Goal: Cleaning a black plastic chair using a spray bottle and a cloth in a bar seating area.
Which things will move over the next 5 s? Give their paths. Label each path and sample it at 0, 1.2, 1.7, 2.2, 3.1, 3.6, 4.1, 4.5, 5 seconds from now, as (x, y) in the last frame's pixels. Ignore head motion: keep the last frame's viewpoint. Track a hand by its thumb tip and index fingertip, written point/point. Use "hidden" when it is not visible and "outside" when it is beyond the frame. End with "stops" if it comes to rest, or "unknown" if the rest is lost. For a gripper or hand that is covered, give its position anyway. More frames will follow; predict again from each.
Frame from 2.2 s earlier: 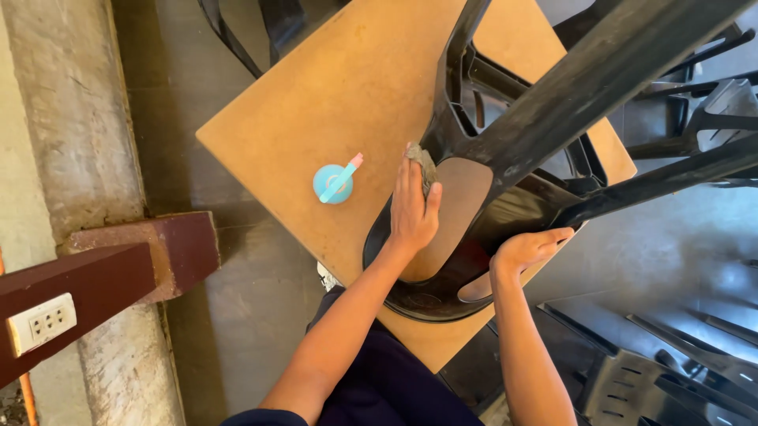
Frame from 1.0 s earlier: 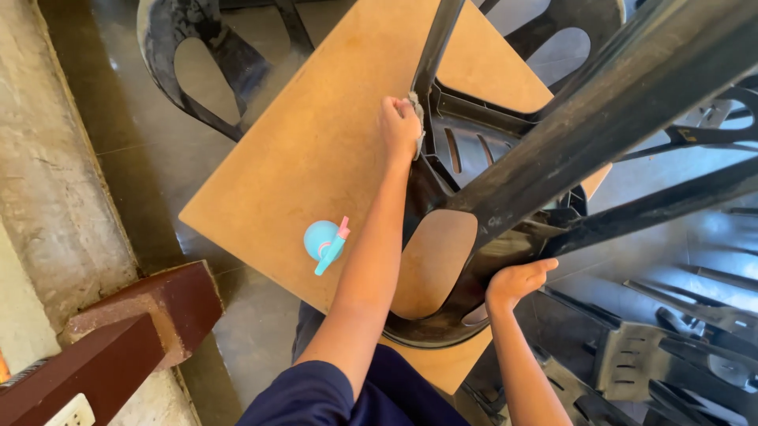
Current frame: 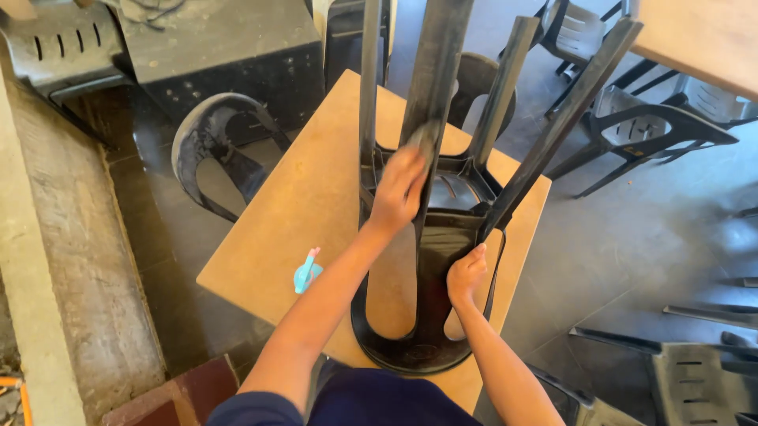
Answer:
black plastic chair: (436, 207) (435, 210) (431, 213) (424, 207) (419, 208) (430, 203) (419, 210) (431, 245) (418, 220)
gray cleaning cloth: (424, 142) (431, 48) (395, 208) (394, 220) (422, 257) (441, 252) (424, 342) (419, 336) (374, 351)
left hand: (424, 169)/(426, 156) (413, 52)/(435, 38) (380, 217)/(398, 208) (386, 234)/(398, 231) (416, 271)/(435, 266) (432, 263)/(443, 251) (414, 353)/(425, 346) (416, 345)/(426, 338) (367, 348)/(372, 357)
right hand: (482, 246)/(466, 253) (478, 250)/(461, 257) (478, 250)/(459, 257) (468, 246)/(452, 256) (463, 249)/(446, 256) (461, 254)/(443, 258) (437, 307)/(429, 315) (447, 317)/(444, 340) (414, 317)/(419, 314)

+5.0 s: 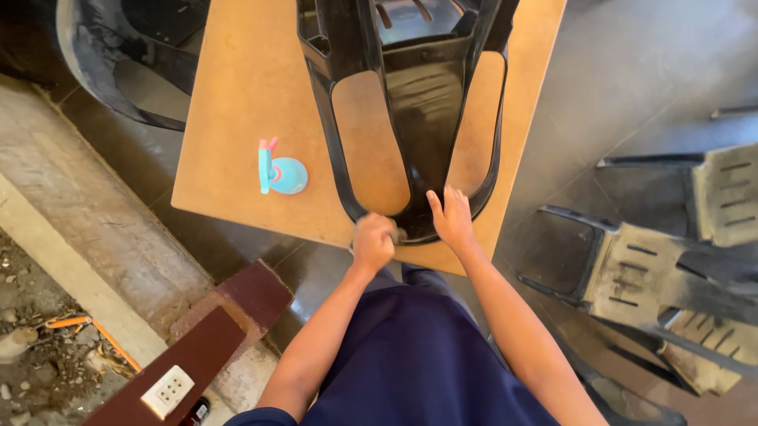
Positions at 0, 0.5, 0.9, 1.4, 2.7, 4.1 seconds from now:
black plastic chair: (417, 77) (419, 68) (427, 66) (456, 88) (377, 416) (421, 348)
gray cleaning cloth: (391, 234) (373, 165) (369, 210) stops
left hand: (384, 233)/(391, 240) (397, 187)/(383, 165) (424, 202)/(410, 199) (490, 185)/(482, 197) outside (435, 367)/(420, 351)
right hand: (428, 193)/(435, 189) (419, 190)/(433, 189) (426, 197)/(440, 208) (508, 170)/(498, 174) outside (409, 349)/(396, 337)

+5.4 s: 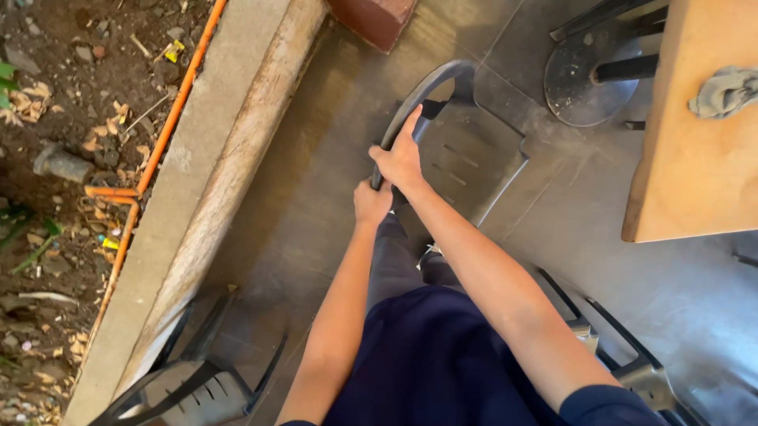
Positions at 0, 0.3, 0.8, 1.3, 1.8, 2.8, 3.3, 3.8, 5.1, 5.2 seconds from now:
black plastic chair: (456, 148) (457, 118) (480, 99) (493, 99) (475, 141) stops
dusty black plastic chair: (586, 343) (586, 343) (586, 343) (586, 343) (586, 343) (586, 343) (586, 343) (684, 383) (685, 398) (700, 392)
left hand: (390, 176)/(386, 190) (430, 192)/(433, 206) (469, 196)/(470, 207) (411, 191)/(412, 199) (502, 231)/(497, 236) (652, 393)/(654, 401) (713, 425)/outside (701, 419)/(712, 412) (715, 372)/(704, 361) (753, 406)/(742, 398)
right hand: (371, 149)/(421, 106) (393, 171)/(409, 107) (413, 146)/(435, 131) (421, 137)/(446, 121) (483, 220)/(482, 213) (684, 411)/(678, 406) outside outside outside outside

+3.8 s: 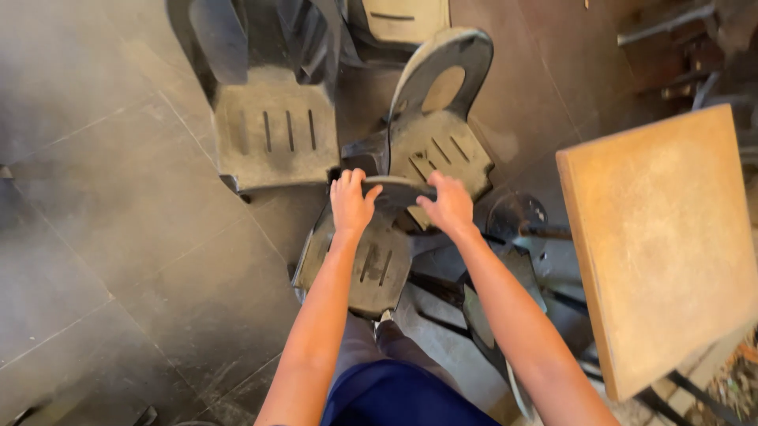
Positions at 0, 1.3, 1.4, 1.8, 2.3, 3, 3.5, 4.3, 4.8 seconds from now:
dusty black plastic chair: (361, 243) (407, 360) (387, 342) (276, 282) (311, 273) (220, 277) outside outside outside
left hand: (381, 189)/(363, 182) (346, 315)/(342, 322) (359, 293)/(358, 304) (375, 254)/(405, 259) (372, 259)/(381, 267) (391, 277)/(402, 248) outside outside outside
right hand: (419, 201)/(430, 186) (440, 355)/(433, 334) (444, 320)/(436, 333) (326, 233)/(333, 210) (326, 235)/(333, 234) (328, 235)/(322, 215) outside outside outside

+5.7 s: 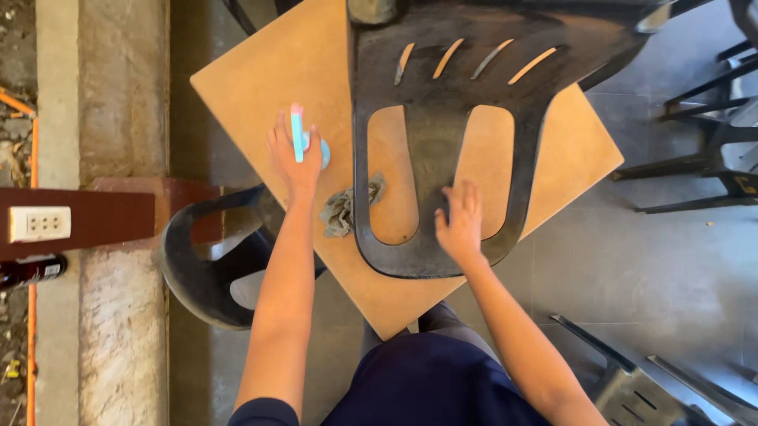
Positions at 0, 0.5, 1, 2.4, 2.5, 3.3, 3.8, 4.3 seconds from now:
gray cleaning cloth: (347, 208) (347, 208) (347, 208) (347, 208) (347, 208) (347, 208) (347, 208) (371, 203)
blue and pink spray bottle: (308, 144) (433, 226) (496, 270) (409, 299) (403, 303) (463, 285) (377, 282) (285, 166)
left hand: (314, 130)/(285, 114) (450, 222)/(444, 203) (495, 256)/(497, 238) (438, 263)/(420, 268) (436, 263)/(417, 270) (484, 245)/(460, 257) (373, 240)/(362, 251) (303, 152)/(278, 134)
right hand: (439, 214)/(447, 191) (409, 268)/(438, 208) (491, 276)/(492, 252) (464, 289)/(456, 281) (461, 290)/(452, 282) (480, 301)/(471, 293) (403, 310)/(393, 295) (345, 233)/(341, 203)

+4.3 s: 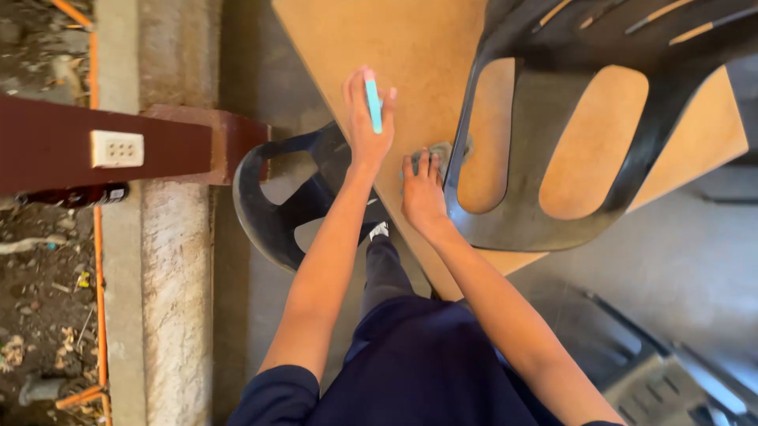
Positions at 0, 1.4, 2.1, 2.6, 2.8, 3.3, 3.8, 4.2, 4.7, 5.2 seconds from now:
dusty black plastic chair: (568, 89) (568, 89) (594, 50) (592, 61) (596, 56) (635, 59) (630, 56) (658, 12) outside (648, 45)
gray cleaning cloth: (436, 160) (495, 175) (525, 42) (528, 98) (528, 98) (528, 98) (528, 98) (528, 98) (538, 69) (690, 36)
left hand: (391, 94)/(369, 69) (547, 166)/(551, 173) outside outside outside outside outside outside outside outside
right hand: (411, 190)/(411, 157) (587, 244)/(596, 244) outside outside outside (748, 23)/outside outside outside (591, 72)/(586, 60) outside

